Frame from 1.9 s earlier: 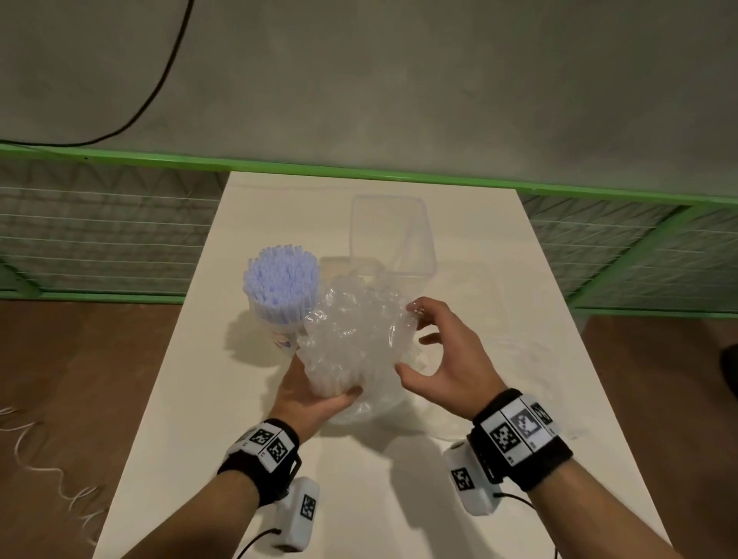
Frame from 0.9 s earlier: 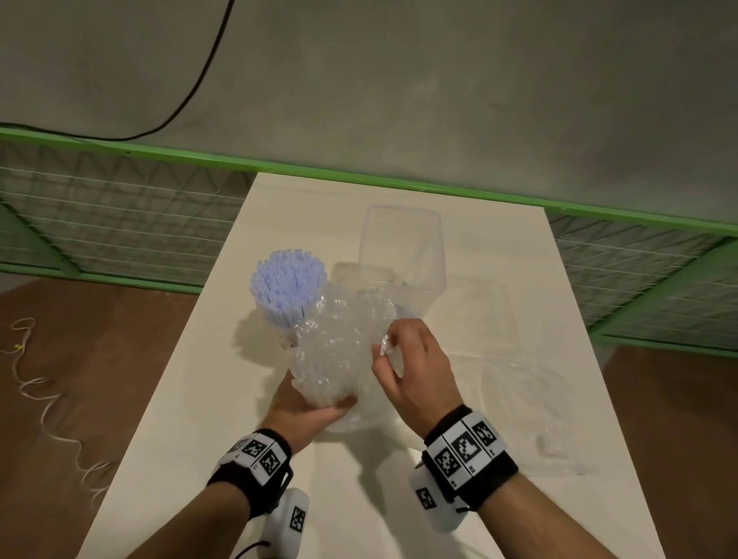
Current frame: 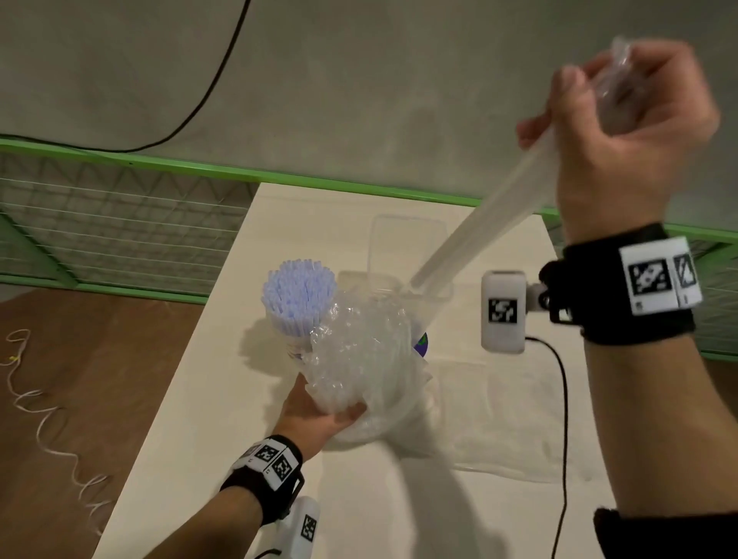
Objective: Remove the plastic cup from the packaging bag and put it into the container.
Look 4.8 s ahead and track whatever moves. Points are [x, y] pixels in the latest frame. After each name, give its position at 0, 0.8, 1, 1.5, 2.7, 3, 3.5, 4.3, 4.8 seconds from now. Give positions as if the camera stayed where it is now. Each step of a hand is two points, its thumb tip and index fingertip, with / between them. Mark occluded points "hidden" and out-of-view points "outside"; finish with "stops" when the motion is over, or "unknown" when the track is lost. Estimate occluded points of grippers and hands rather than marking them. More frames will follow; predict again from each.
bunch of clear wrapped straws: [513, 190] [398, 262] [398, 262] [398, 262] [398, 262] hidden hidden hidden hidden
bunch of clear wrapped straws: hidden hidden hidden [407, 343] [404, 339] [418, 327] [493, 125] [410, 255] hidden
right hand: [565, 64]/[601, 59] [444, 270]/[414, 251] [413, 365]/[395, 315] [399, 344]/[394, 312] [406, 307]/[399, 288] [421, 265]/[424, 242] [563, 9]/[573, 6] [425, 309]/[402, 278] [385, 340]/[390, 316]

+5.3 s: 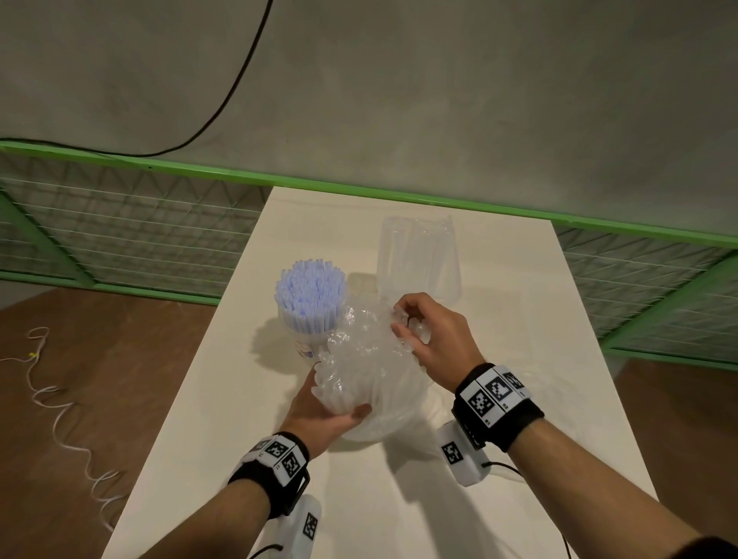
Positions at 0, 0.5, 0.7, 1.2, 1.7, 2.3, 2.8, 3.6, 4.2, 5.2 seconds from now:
bunch of clear wrapped straws: [411, 339] [411, 338] [410, 336] [421, 319] [499, 182] [412, 270] [404, 263] hidden hidden hidden
right hand: [397, 326]/[397, 313] [400, 314]/[397, 298] [397, 312]/[402, 289] [416, 268]/[426, 247] [534, 87]/[549, 79] [400, 253]/[399, 206] [381, 233]/[391, 217] [430, 309]/[414, 292] [403, 252]/[407, 218] [398, 378]/[391, 341]

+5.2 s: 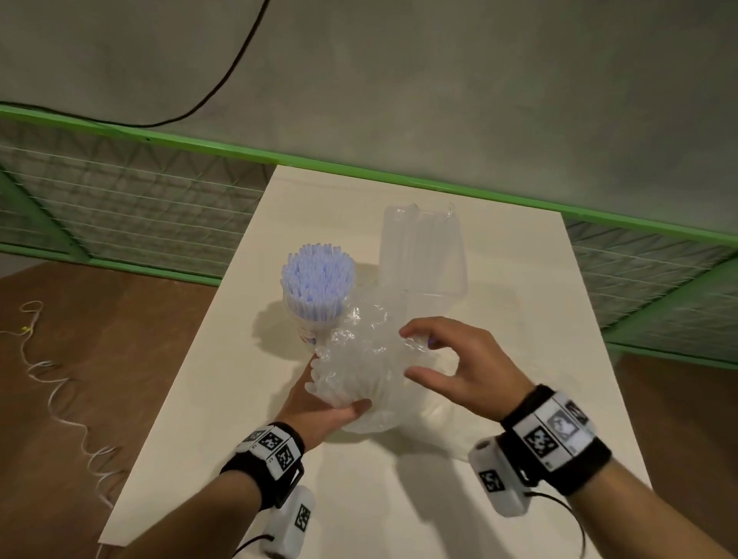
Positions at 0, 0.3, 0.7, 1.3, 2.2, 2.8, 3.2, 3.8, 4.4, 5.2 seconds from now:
bunch of clear wrapped straws: hidden [410, 357] [404, 358] [411, 362] [493, 266] [513, 274] [498, 158] [412, 264] hidden hidden
left hand: [374, 406]/[355, 366] [378, 417]/[349, 360] [376, 411]/[351, 359] [377, 406]/[347, 357] [378, 405]/[346, 355] [378, 401]/[345, 353] [378, 402]/[346, 356] [377, 400]/[348, 357] [373, 402]/[348, 365] [378, 402]/[347, 357]
right hand: [408, 371]/[402, 333] [398, 354]/[399, 338] [388, 347]/[390, 330] [401, 323]/[406, 304] [508, 185]/[516, 167] [516, 202]/[522, 186] [522, 54]/[527, 44] [402, 236]/[394, 202] [439, 339]/[432, 321] [386, 337]/[387, 314]

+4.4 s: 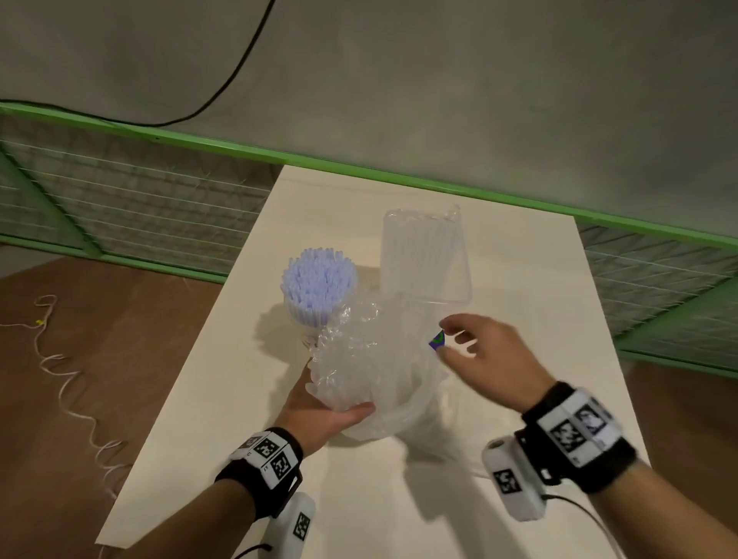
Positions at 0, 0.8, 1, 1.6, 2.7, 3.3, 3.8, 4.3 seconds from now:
bunch of clear wrapped straws: hidden [405, 350] [405, 352] [421, 351] [444, 268] hidden hidden hidden
right hand: [442, 350]/[435, 330] [387, 346]/[389, 322] [388, 333]/[395, 325] [420, 305]/[431, 277] [432, 224]/[439, 185] [403, 271]/[377, 215] [432, 249]/[409, 235] [379, 356]/[368, 304]

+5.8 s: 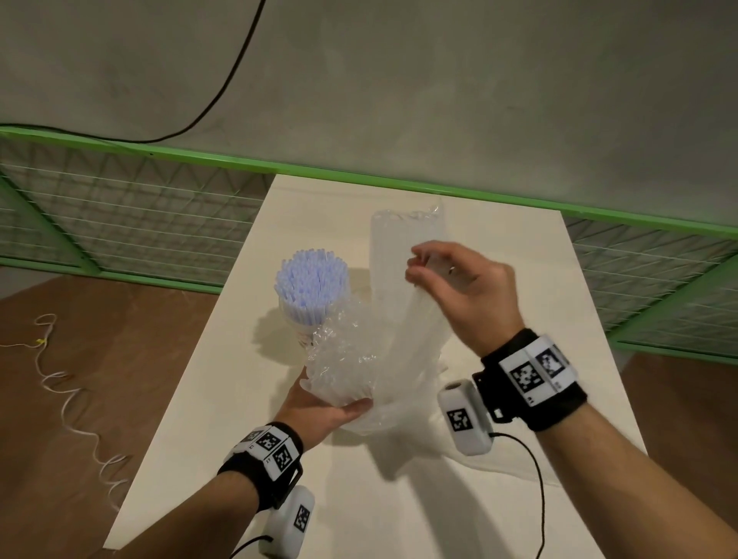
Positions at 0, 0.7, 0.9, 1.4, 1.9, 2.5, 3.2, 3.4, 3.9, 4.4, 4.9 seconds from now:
bag of clear wrapped straws: [355, 368] [362, 369] [362, 369] [361, 370] [361, 370] [351, 368] [350, 370] [353, 368] [363, 370] stops
bunch of clear wrapped straws: [417, 332] [439, 236] [422, 272] hidden hidden hidden hidden hidden hidden hidden hidden
bunch of clear wrapped straws: hidden hidden hidden hidden hidden hidden [397, 383] [396, 382] [411, 371] [476, 186] [408, 266]
right hand: [412, 272]/[417, 250] [420, 183]/[417, 173] [402, 234]/[390, 210] [374, 240]/[367, 219] [399, 249]/[386, 211] [387, 400]/[377, 338] [376, 371]/[375, 359] [383, 355]/[384, 340] [400, 332]/[401, 312] [500, 99]/[510, 78] [402, 234]/[385, 212]

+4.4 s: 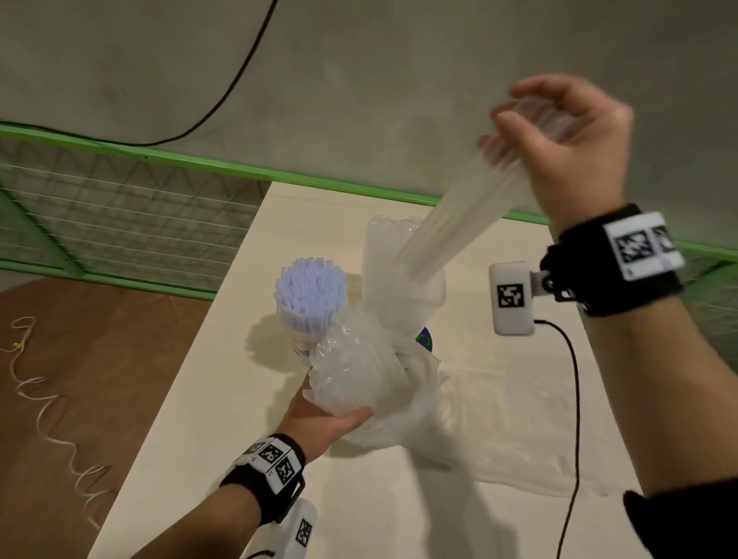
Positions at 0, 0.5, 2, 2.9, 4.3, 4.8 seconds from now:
bag of clear wrapped straws: [367, 377] [361, 377] [346, 383] [353, 382] stops
bunch of clear wrapped straws: [475, 202] [405, 275] hidden hidden hidden hidden
bunch of clear wrapped straws: hidden hidden [374, 360] [409, 356] [399, 282] hidden
left hand: [373, 416]/[347, 381] [370, 413]/[342, 381] [356, 410]/[338, 368] [360, 414]/[341, 373] stops
right hand: [500, 121]/[509, 102] [400, 244]/[383, 222] [362, 346]/[355, 326] [400, 305]/[403, 289] [386, 265]/[366, 230] [419, 337]/[381, 305]

